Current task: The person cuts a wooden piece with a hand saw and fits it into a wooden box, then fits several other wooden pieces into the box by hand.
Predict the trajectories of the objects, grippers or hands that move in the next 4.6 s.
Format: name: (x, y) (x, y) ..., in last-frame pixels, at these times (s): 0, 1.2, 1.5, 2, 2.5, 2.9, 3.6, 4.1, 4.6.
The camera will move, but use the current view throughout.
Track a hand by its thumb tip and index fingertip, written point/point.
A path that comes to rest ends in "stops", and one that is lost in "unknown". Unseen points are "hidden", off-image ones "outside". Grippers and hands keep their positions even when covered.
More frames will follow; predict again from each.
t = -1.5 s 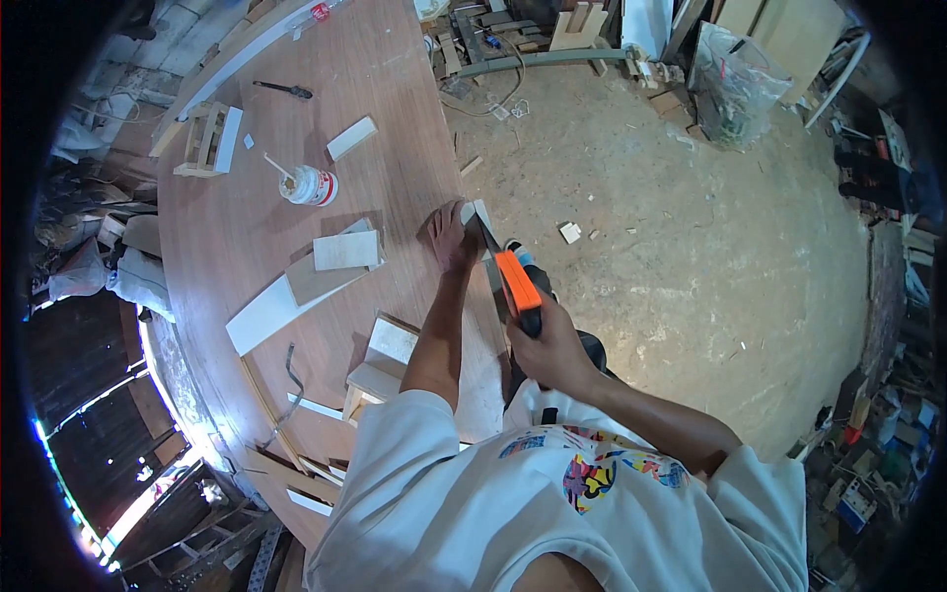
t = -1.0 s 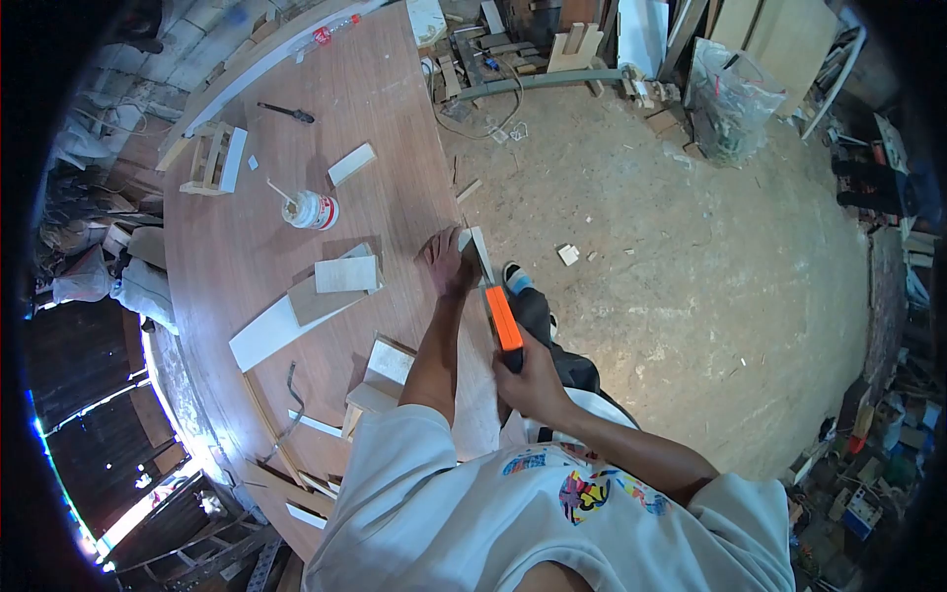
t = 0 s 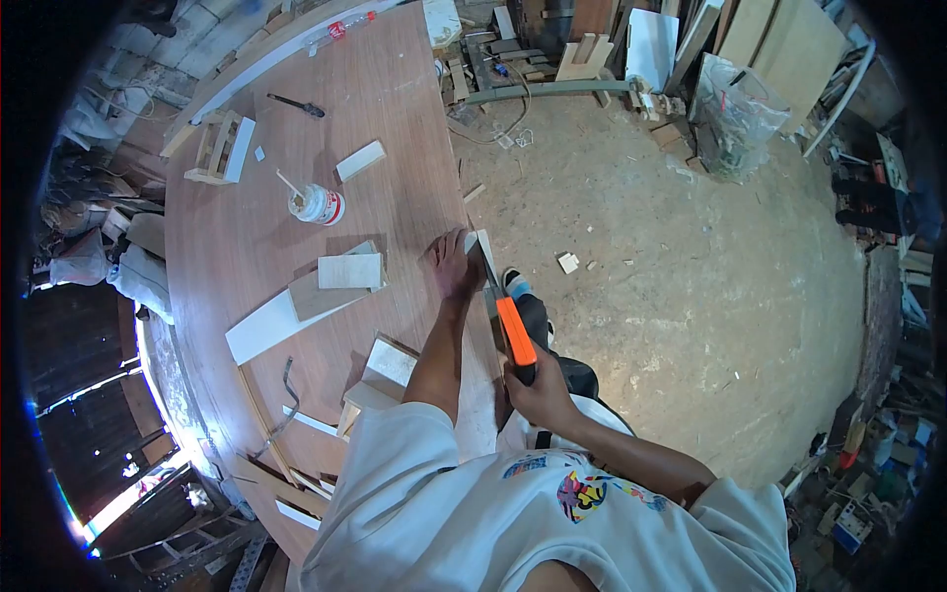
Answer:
hand saw with orange and black handle: (507, 311) (493, 280) (499, 294) (495, 288) (489, 266) (479, 252) (487, 248) (490, 269) (485, 261)
right hand: (505, 372)/(508, 353) (494, 325)/(496, 319) (501, 346)/(504, 334) (497, 339)/(499, 327) (488, 308)/(492, 304) (479, 290)/(481, 286) (475, 230)/(483, 231) (492, 300)/(497, 283) (489, 305)/(492, 287)

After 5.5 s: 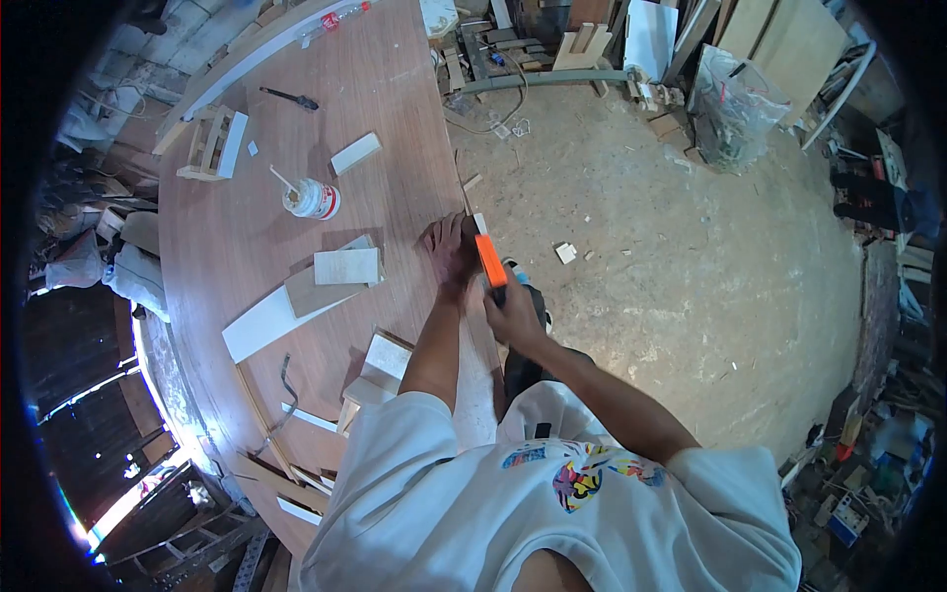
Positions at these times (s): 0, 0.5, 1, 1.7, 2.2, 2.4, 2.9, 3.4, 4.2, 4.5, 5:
hand saw with orange and black handle: (485, 249) (494, 285) (494, 248) (500, 279) (516, 323) (493, 263) (504, 309) (486, 255) (491, 235) (489, 238) (492, 231)
right hand: (487, 295)/(492, 276) (497, 345)/(500, 317) (488, 290)/(497, 275) (506, 330)/(510, 303) (521, 388)/(524, 356) (494, 315)/(497, 295) (503, 369)/(505, 339) (488, 306)/(491, 290) (487, 274)/(494, 265) (485, 246)/(488, 237) (483, 211)/(484, 214)

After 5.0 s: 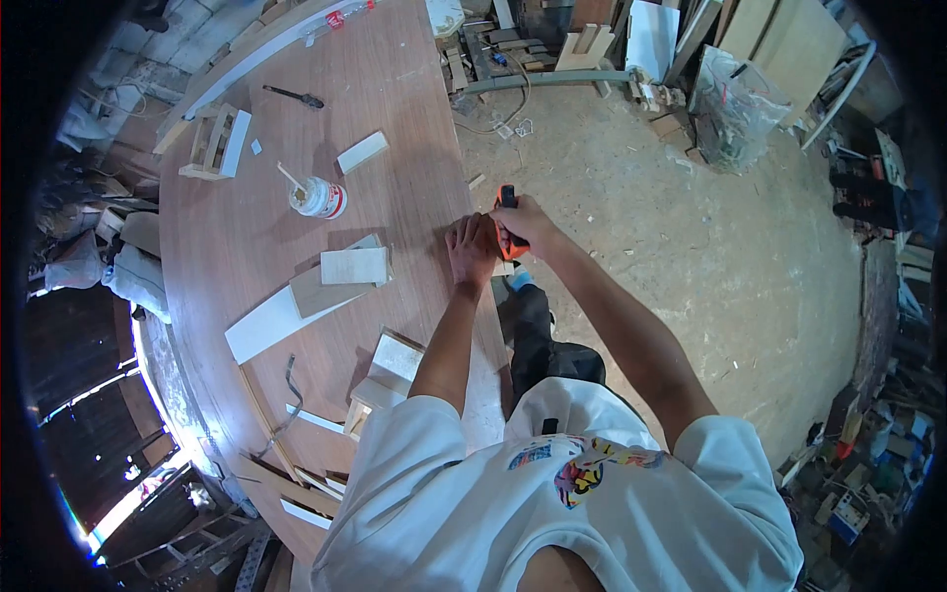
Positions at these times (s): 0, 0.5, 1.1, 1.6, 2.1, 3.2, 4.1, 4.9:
hand saw with orange and black handle: (503, 231) (511, 259) (511, 239) (483, 233) (495, 228) (481, 228) (483, 226) (481, 218)
left hand: (493, 237)/(486, 216) (489, 231)/(484, 212) (474, 226)/(467, 206) stops
right hand: (494, 211)/(494, 214) (512, 277)/(516, 274) (515, 236)/(523, 240) (473, 228)/(473, 228) (487, 222)/(490, 219) (475, 224)/(473, 225) (474, 226)/(475, 226) (474, 215)/(474, 216)

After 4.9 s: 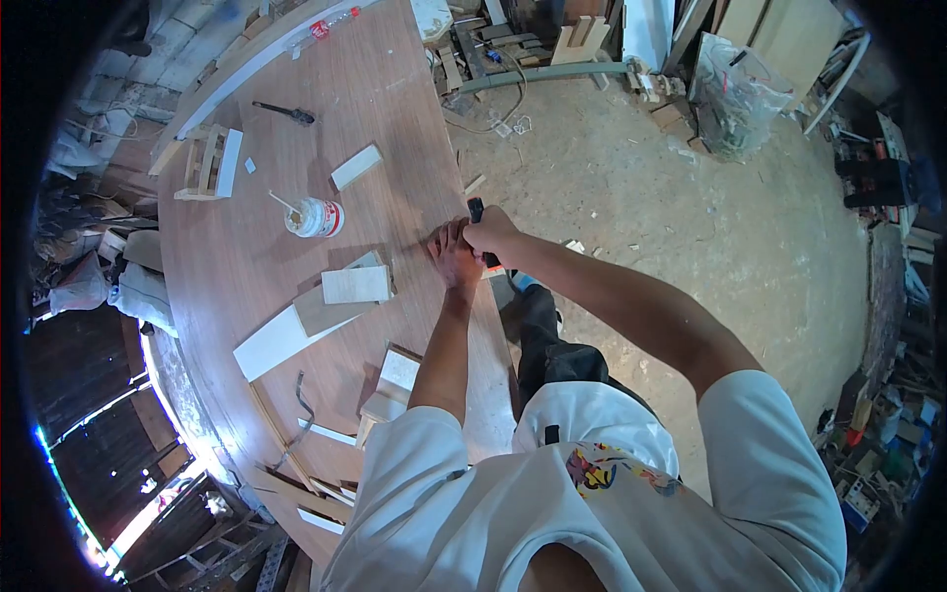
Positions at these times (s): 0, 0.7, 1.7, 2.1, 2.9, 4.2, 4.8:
hand saw with orange and black handle: (479, 234) (479, 240) (484, 244) (492, 256) (500, 255) (487, 237) (496, 251)
right hand: (472, 230)/(472, 232) (465, 242)/(471, 248) (476, 244)/(474, 243) (488, 254)/(487, 255) (496, 256)/(496, 254) (474, 235)/(483, 233) (502, 246)/(511, 249)

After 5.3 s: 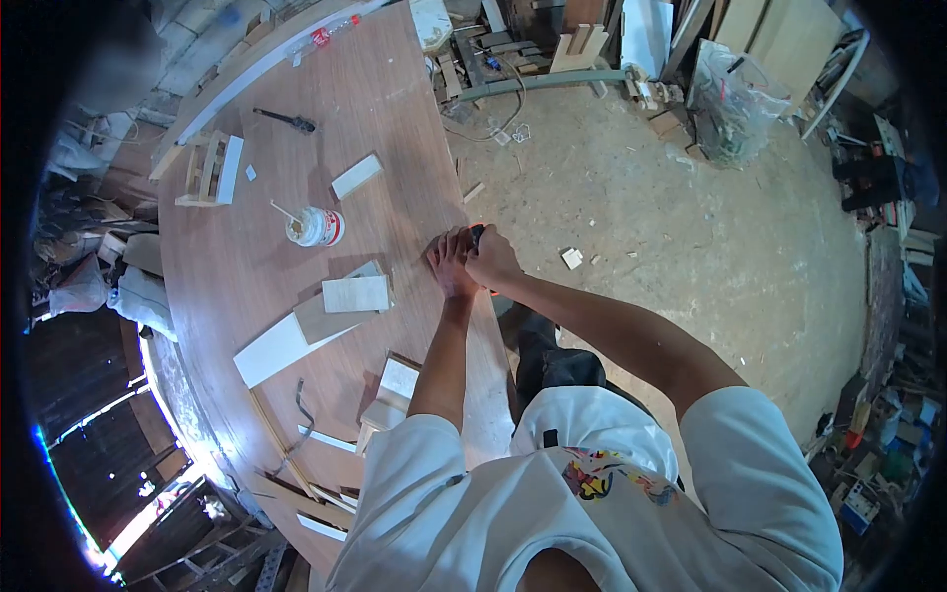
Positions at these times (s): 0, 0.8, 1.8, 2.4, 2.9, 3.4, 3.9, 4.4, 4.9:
hand saw with orange and black handle: (479, 249) (475, 251) (484, 254) (495, 264) (487, 251) (485, 262) (483, 247) (493, 266) (483, 246)
right hand: (472, 252)/(489, 241) (471, 248)/(479, 242) (481, 245)/(484, 243) (494, 262)/(495, 261) (477, 243)/(479, 247) (483, 263)/(487, 261) (479, 250)/(480, 251) (487, 264)/(494, 255) (471, 244)/(478, 249)

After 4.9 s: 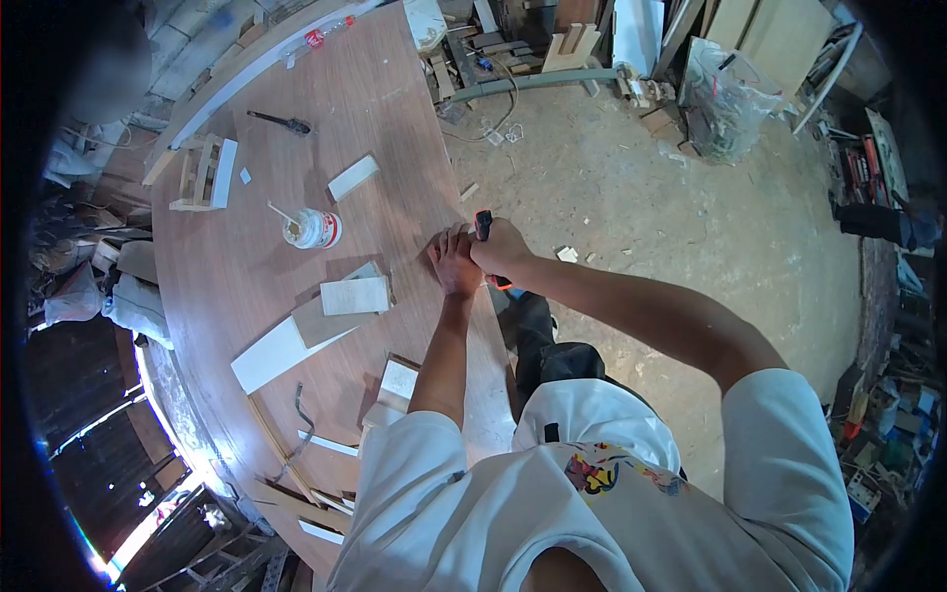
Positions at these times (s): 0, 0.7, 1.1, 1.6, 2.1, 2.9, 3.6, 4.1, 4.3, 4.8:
hand saw with orange and black handle: (484, 244) (484, 253) (487, 245) (484, 250) (492, 259) (488, 255) (484, 245) (493, 252) (506, 255) (486, 239)
right hand: (471, 243)/(479, 247) (479, 248)/(482, 244) (481, 245)/(485, 250) (479, 250)/(482, 242) (487, 255)/(490, 251) (485, 255)/(489, 250) (481, 254)/(486, 249) (493, 255)/(493, 255) (508, 260)/(510, 259) (474, 241)/(479, 247)

